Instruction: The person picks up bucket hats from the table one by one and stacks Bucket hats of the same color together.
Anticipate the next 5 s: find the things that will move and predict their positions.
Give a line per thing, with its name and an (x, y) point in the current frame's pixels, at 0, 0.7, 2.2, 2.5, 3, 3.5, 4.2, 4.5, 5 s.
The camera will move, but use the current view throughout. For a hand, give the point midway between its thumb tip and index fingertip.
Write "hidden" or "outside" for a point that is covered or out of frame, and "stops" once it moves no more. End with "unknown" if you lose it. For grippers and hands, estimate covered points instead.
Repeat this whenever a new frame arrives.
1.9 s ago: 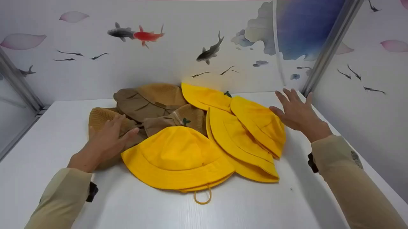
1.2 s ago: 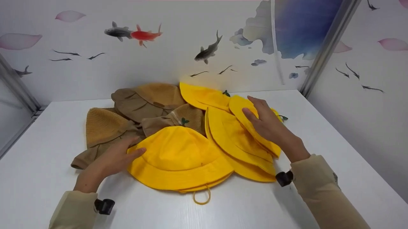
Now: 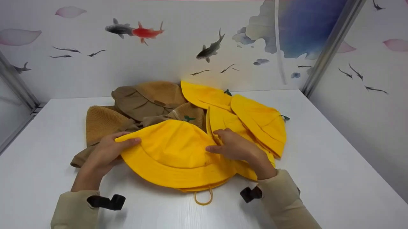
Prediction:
yellow bucket hat with green sprout: (261, 123) (261, 123) (261, 123) (261, 123) (260, 122) (263, 121) (281, 112) (271, 109) (259, 106)
right hand: (212, 142) (210, 146) (269, 121) (284, 130) (280, 139) (285, 132) (299, 104) (293, 100) (279, 97)

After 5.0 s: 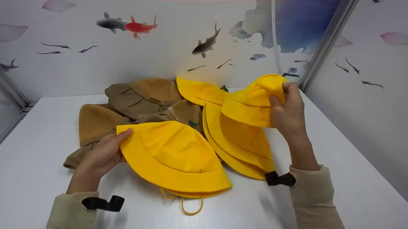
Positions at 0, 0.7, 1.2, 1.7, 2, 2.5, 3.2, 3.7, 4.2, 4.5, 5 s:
yellow bucket hat with chin cord: (173, 158) (173, 159) (174, 163) (185, 183) (185, 184) (188, 192) stops
yellow bucket hat with green sprout: (257, 103) (235, 103) (203, 111) (161, 130) (164, 134) (170, 147) stops
left hand: (140, 131) (136, 127) (134, 128) (132, 126) (127, 122) (139, 129) stops
right hand: (277, 93) (255, 96) (229, 106) (200, 127) (201, 130) (203, 146) (209, 153) (220, 146) (250, 132) (263, 133) (261, 143)

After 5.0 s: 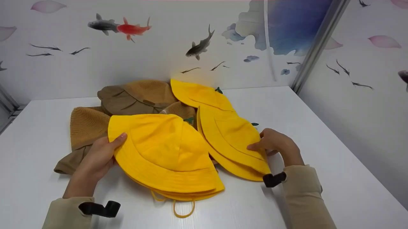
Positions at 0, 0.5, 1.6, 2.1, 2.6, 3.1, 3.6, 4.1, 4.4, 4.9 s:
yellow bucket hat with green sprout: (163, 153) (163, 153) (163, 153) (163, 161) (168, 183) (168, 186) stops
yellow bucket hat with green sprout: (233, 140) (234, 138) (218, 108) (175, 105) (153, 135) (160, 144) (161, 148) stops
left hand: (132, 133) (132, 133) (131, 133) (132, 134) (130, 135) (125, 123) (136, 134) stops
right hand: (255, 145) (256, 134) (251, 101) (221, 102) (192, 125) (195, 134) (194, 137) (184, 155) (186, 155) (188, 153)

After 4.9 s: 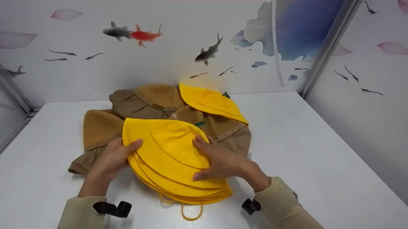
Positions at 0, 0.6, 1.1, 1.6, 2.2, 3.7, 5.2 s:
yellow bucket hat with green sprout: (212, 102) (212, 102) (212, 102) (212, 102) (213, 103) (230, 109) (241, 97)
right hand: (197, 157) (208, 128) (224, 107) (243, 114) (242, 123) (263, 121) (263, 91)

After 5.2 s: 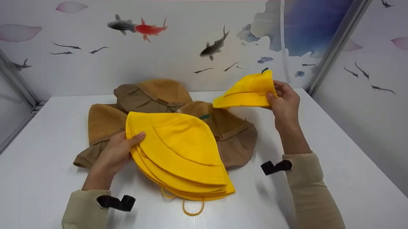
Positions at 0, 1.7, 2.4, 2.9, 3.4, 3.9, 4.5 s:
yellow bucket hat with chin cord: (192, 197) (193, 196) (194, 196) (194, 197) (194, 197) (194, 197) (198, 192)
yellow bucket hat with green sprout: (179, 189) (182, 188) (182, 189) (183, 190) (183, 191) (183, 191) (189, 185)
yellow bucket hat with green sprout: (178, 148) (183, 169) (183, 183) (183, 185) (184, 186) (184, 187) (189, 179)
yellow bucket hat with green sprout: (250, 92) (173, 127) (173, 141) (172, 141) (174, 142) (174, 143) (173, 135)
left hand: (148, 132) (145, 128) (145, 123) (150, 131) (153, 133) (151, 134) (150, 127)
right hand: (270, 87) (218, 133) (213, 156) (212, 144) (205, 151) (207, 152) (209, 151)

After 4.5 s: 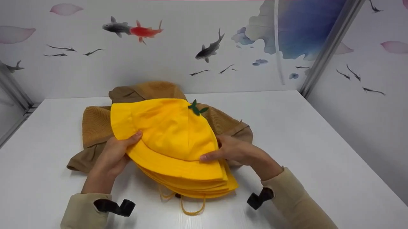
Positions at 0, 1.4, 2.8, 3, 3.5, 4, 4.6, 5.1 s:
yellow bucket hat with chin cord: (194, 194) (215, 174) (280, 137) (281, 140) (281, 142) (280, 149) (286, 150) (287, 143)
yellow bucket hat with green sprout: (185, 188) (208, 171) (280, 131) (281, 134) (281, 136) (280, 143) (286, 144) (285, 138)
yellow bucket hat with green sprout: (185, 181) (205, 168) (281, 125) (281, 129) (282, 131) (280, 138) (286, 139) (284, 132)
yellow bucket hat with green sprout: (168, 137) (190, 122) (282, 86) (283, 91) (285, 96) (279, 109) (286, 112) (291, 110)
brown knit-top bucket hat: (226, 125) (226, 125) (226, 125) (226, 125) (200, 136) stops
left hand: (145, 129) (163, 129) (162, 142) (162, 142) (170, 139) (166, 138) (164, 136) (163, 135)
right hand: (205, 153) (224, 135) (295, 106) (295, 109) (296, 113) (291, 122) (302, 127) (310, 115)

